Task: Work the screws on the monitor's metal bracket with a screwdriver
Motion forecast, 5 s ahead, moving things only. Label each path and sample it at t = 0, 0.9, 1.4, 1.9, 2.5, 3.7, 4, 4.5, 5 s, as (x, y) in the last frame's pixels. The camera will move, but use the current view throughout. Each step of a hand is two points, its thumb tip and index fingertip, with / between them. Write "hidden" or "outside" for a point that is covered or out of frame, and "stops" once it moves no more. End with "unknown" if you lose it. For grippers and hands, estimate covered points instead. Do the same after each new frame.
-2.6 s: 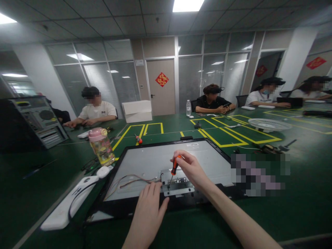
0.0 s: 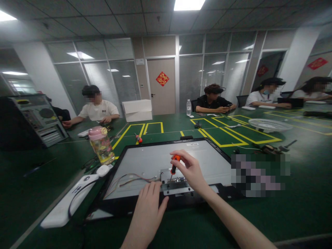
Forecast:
right hand: (172, 159)/(170, 155) (180, 156)/(171, 151) (178, 157)/(171, 150) (178, 157)/(170, 149) (177, 156)/(171, 150) (179, 156)/(170, 150) (175, 158)/(172, 155) stops

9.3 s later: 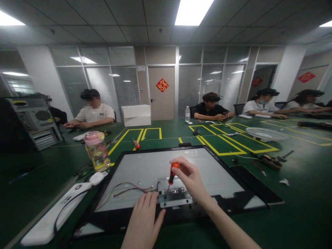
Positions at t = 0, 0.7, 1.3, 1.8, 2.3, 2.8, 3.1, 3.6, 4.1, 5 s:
right hand: (172, 167)/(169, 165) (173, 166)/(168, 161) (175, 165)/(167, 161) (175, 164)/(170, 163) (177, 162)/(169, 161) (176, 165)/(171, 166) (177, 163)/(169, 161) (176, 163)/(169, 158) (177, 163)/(170, 155) (176, 164)/(169, 160)

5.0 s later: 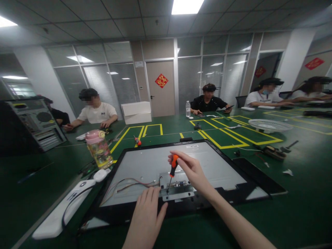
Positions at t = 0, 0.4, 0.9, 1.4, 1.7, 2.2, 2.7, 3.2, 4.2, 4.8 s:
right hand: (177, 159)/(169, 155) (175, 160)/(168, 154) (177, 159)/(171, 154) (176, 159)/(170, 155) (176, 160)/(170, 158) (177, 160)/(171, 160) (175, 162)/(170, 161) (177, 160)/(172, 162) (178, 160)/(169, 150) (173, 164)/(172, 153)

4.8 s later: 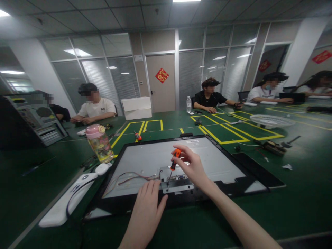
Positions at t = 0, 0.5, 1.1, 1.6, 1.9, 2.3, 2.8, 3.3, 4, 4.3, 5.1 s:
orange and black screwdriver: (174, 164) (190, 159) (189, 159) (187, 160) stops
right hand: (173, 158)/(172, 147) (186, 146)/(185, 142) (185, 148)/(184, 143) (185, 149)/(182, 145) (186, 148)/(181, 150) (187, 145)/(181, 147) (183, 148)/(180, 146) (182, 150)/(179, 148) (186, 147)/(181, 145) (184, 147)/(180, 148) (183, 148)/(180, 145)

